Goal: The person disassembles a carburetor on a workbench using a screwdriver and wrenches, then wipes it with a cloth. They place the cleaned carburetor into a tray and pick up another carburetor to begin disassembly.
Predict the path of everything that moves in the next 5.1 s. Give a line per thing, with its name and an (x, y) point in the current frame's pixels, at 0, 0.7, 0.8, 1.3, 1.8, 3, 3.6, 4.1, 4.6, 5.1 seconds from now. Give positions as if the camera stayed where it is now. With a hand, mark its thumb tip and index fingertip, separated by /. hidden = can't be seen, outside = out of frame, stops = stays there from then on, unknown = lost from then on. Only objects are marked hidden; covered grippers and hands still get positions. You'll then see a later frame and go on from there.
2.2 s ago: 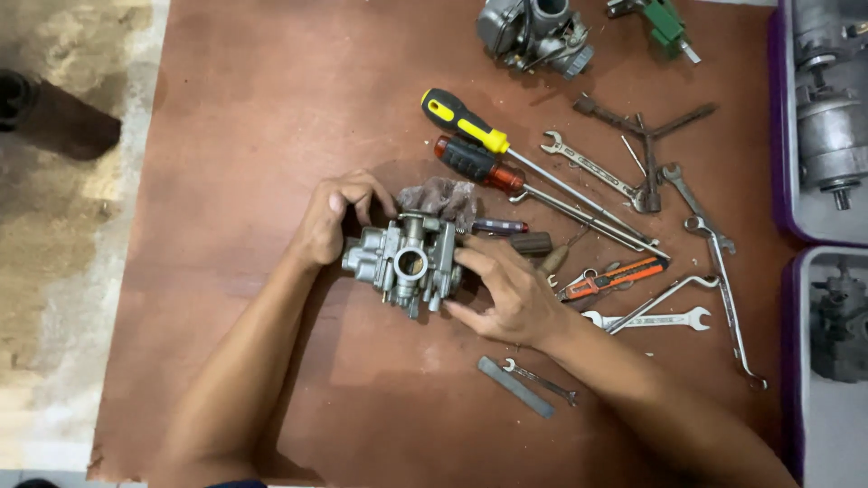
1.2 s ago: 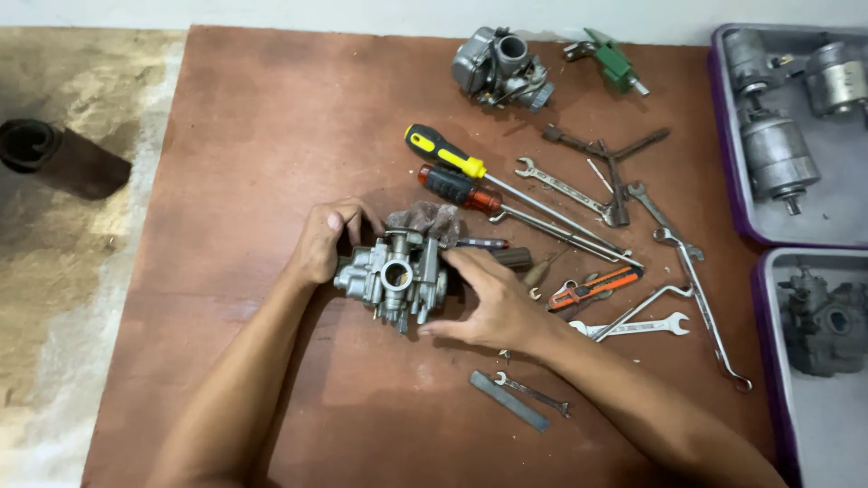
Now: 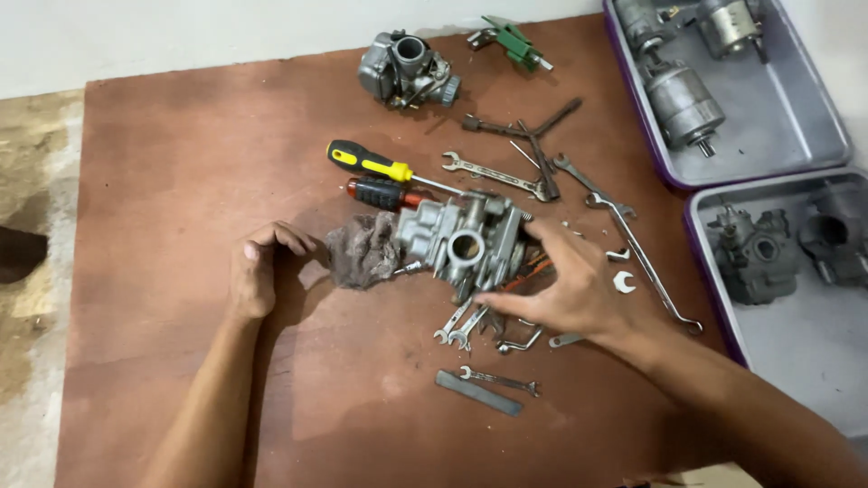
silver carburetor: (464, 244) (480, 191) (482, 190) (489, 180) (487, 179) (500, 159) (627, 209) (579, 239) (514, 242) (610, 235)
left hand: (241, 247)/(302, 255) (244, 246)/(304, 255) (244, 246)/(302, 254) (250, 247)/(303, 256) (253, 245)/(303, 256) (264, 241)/(304, 253) (261, 239)/(297, 253) (425, 238)/(404, 204) (514, 273)/(529, 193) (603, 264)/(637, 189)
right hand: (484, 295)/(522, 228) (490, 246)/(531, 179) (495, 245)/(533, 177) (498, 235)/(531, 169) (520, 209)/(541, 172) (522, 142)/(525, 139) (691, 201)/(684, 190) (615, 241)/(622, 237) (555, 229)/(561, 228) (665, 230)/(672, 229)

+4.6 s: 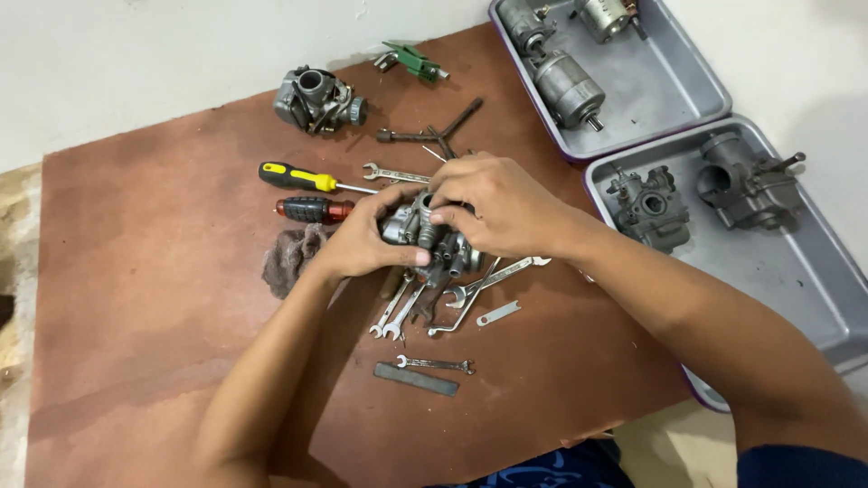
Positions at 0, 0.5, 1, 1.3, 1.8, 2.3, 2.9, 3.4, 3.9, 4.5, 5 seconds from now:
silver carburetor: (429, 237) (519, 212) (703, 205) (787, 257) (802, 282) (807, 286) (769, 275) stops
carburetor with black hose and lever: (316, 102) (316, 102) (316, 102) (316, 102) (316, 102) (316, 102) (316, 102) (316, 102) (327, 101) (344, 127) (296, 185)
brass throttle slide with gray cap and needle: (358, 110) (358, 110) (358, 110) (358, 110) (358, 110) (358, 110) (358, 110) (358, 110) (362, 113) (388, 122) (350, 175)
left hand: (425, 264)/(429, 191) (502, 242)/(519, 171) (633, 239)/(668, 154) (629, 226)/(643, 159) (612, 220)/(622, 159) (590, 202)/(603, 143) (475, 202)/(471, 179) (406, 209)/(400, 166) (352, 158)/(305, 92) (347, 177)/(279, 85) (300, 226)/(256, 146)
right hand: (436, 215)/(443, 214) (527, 201)/(533, 198) (736, 212)/(736, 197) (823, 268)/(827, 261) (836, 291)/(839, 284) (848, 304)/(852, 292) (605, 254)/(613, 241) (421, 176)/(428, 160) (354, 135)/(359, 88) (385, 139)/(382, 97) (340, 197)/(331, 157)

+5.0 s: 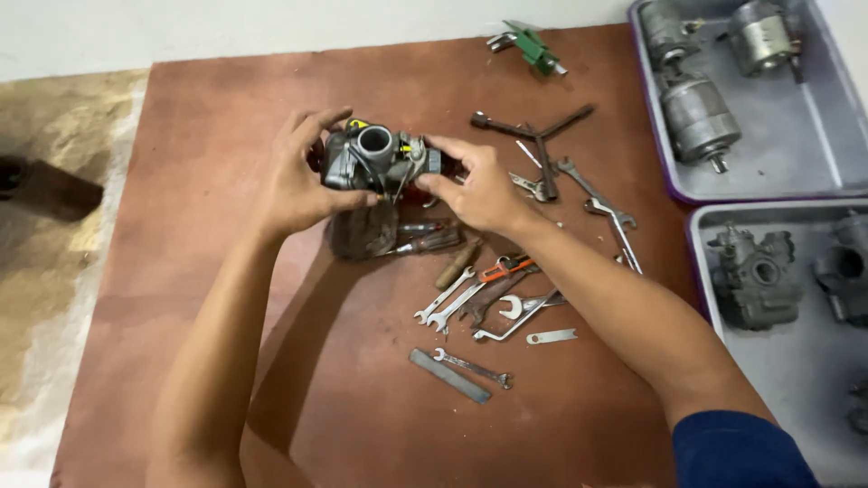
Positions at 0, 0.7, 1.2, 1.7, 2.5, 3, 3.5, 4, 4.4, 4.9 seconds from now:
carburetor with black hose and lever: (378, 159) (346, 269) (336, 280) (327, 281) (324, 271) (337, 271) (336, 273) (335, 273) (318, 272) (300, 257)
brass throttle slide with gray cap and needle: (434, 161) (402, 260) (392, 267) (385, 271) (375, 258) (372, 256) (376, 257) (372, 258) (374, 256) (334, 229)
left hand: (371, 199)/(351, 109) (344, 303)/(318, 225) (338, 305)/(316, 257) (331, 303)/(301, 257) (343, 297)/(300, 251) (343, 299)/(304, 253) (339, 301)/(304, 253) (341, 300)/(301, 256) (341, 304)/(294, 254) (327, 289)/(274, 246)
right hand: (417, 181)/(419, 137) (402, 284)/(386, 248) (390, 285)/(374, 252) (379, 293)/(371, 254) (378, 306)/(350, 224) (376, 332)/(357, 221) (378, 323)/(362, 225) (352, 324)/(351, 220) (372, 231)/(364, 231) (324, 285)/(334, 201)

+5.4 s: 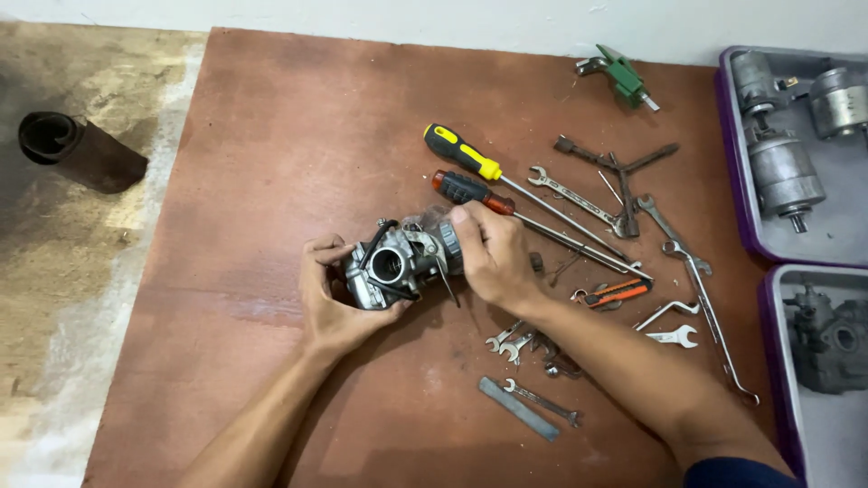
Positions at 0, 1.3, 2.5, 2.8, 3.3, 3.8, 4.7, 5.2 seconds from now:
carburetor with black hose and lever: (396, 263) (400, 269) (375, 261) (364, 250) (369, 247) (362, 250) (371, 238) (398, 232)
brass throttle slide with gray cap and needle: (450, 239) hidden hidden (417, 212) hidden hidden hidden hidden
left hand: (404, 300)/(347, 247) (417, 319)/(388, 249) (300, 230)/(364, 254) (294, 205)/(346, 252) (285, 206)/(372, 261) (286, 197)/(370, 271) (276, 199)/(391, 260) (294, 212)/(382, 266)
right hand: (459, 213)/(444, 231) (428, 196)/(447, 228) (414, 189)/(432, 228) (409, 190)/(417, 213) (413, 178)/(443, 227) (393, 201)/(447, 254) (423, 194)/(441, 237) (449, 193)/(461, 230)

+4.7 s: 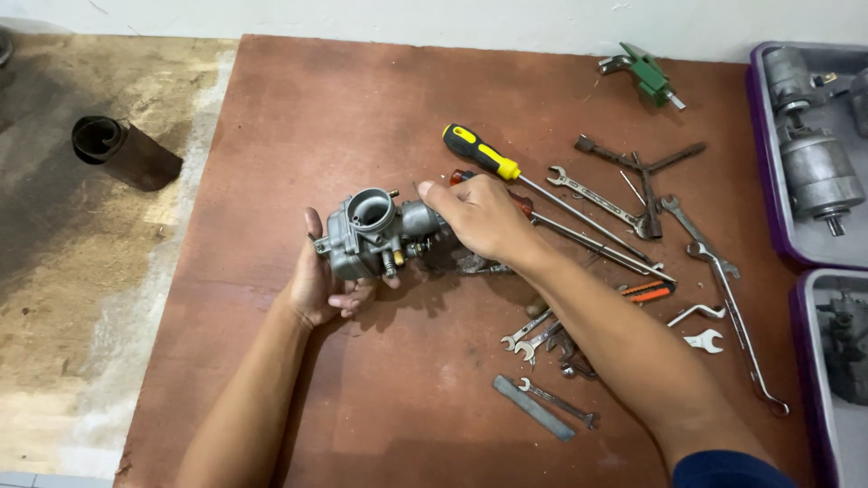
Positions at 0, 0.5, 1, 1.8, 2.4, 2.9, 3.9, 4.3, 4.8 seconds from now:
carburetor with black hose and lever: (376, 236) (403, 230) (406, 233) (409, 235) (410, 238) (414, 252) (411, 258) (395, 254) (370, 239)
left hand: (285, 199)/(396, 257) (304, 212)/(390, 264) (313, 215)/(397, 267) (332, 233)/(394, 270) (356, 245)/(390, 276) (427, 301)/(399, 251) (427, 305)/(393, 265) (409, 292)/(391, 260) (327, 243)/(354, 265)
right hand: (426, 192)/(446, 235) (453, 191)/(466, 228) (458, 196)/(468, 226) (455, 199)/(469, 227) (457, 199)/(464, 222) (451, 188)/(452, 208) (454, 182)/(456, 223) (441, 181)/(456, 223) (413, 218)/(409, 165)

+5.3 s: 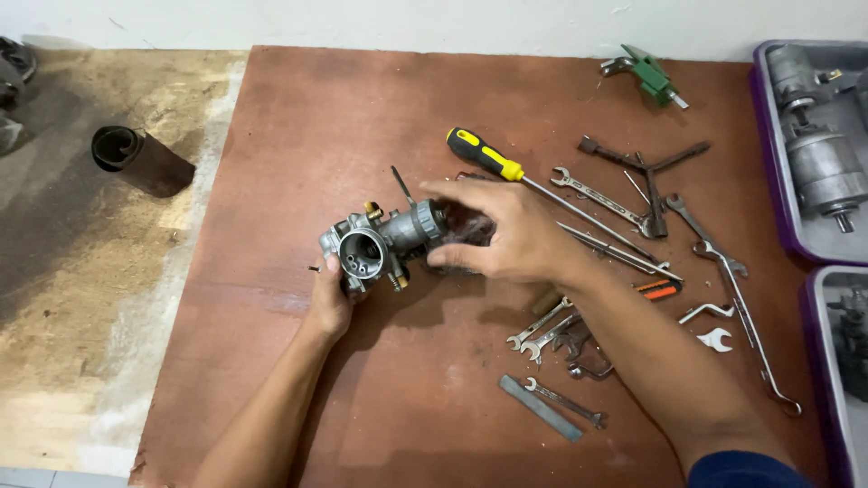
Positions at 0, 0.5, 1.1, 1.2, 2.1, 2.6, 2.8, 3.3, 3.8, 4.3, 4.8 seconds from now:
carburetor with black hose and lever: (376, 245) (374, 247) (362, 242) (363, 243) (385, 252) (391, 261) (406, 272) (417, 280) (392, 263) (395, 260) (409, 271)
brass throttle slide with gray cap and needle: (429, 220) (432, 224) (463, 193) (465, 203) (514, 223) (522, 228) (532, 240) (524, 255) (539, 254) (488, 331) (475, 343)
left hand: (330, 250)/(357, 268) (331, 248)/(355, 266) (314, 252)/(333, 248) (315, 248)/(332, 242) (352, 249)/(366, 273) (369, 266)/(376, 285) (399, 287)/(386, 299) (409, 311)/(397, 296) (376, 276)/(371, 287) (383, 275)/(374, 289) (406, 294)/(389, 278)
right hand: (435, 261)/(427, 192) (442, 246)/(425, 200) (481, 225)/(465, 166) (474, 233)/(455, 178) (486, 244)/(469, 220) (494, 250)/(474, 228) (509, 263)/(489, 242) (504, 276)/(484, 248) (524, 282)/(510, 248) (490, 343)/(475, 322) (482, 366)/(472, 331)

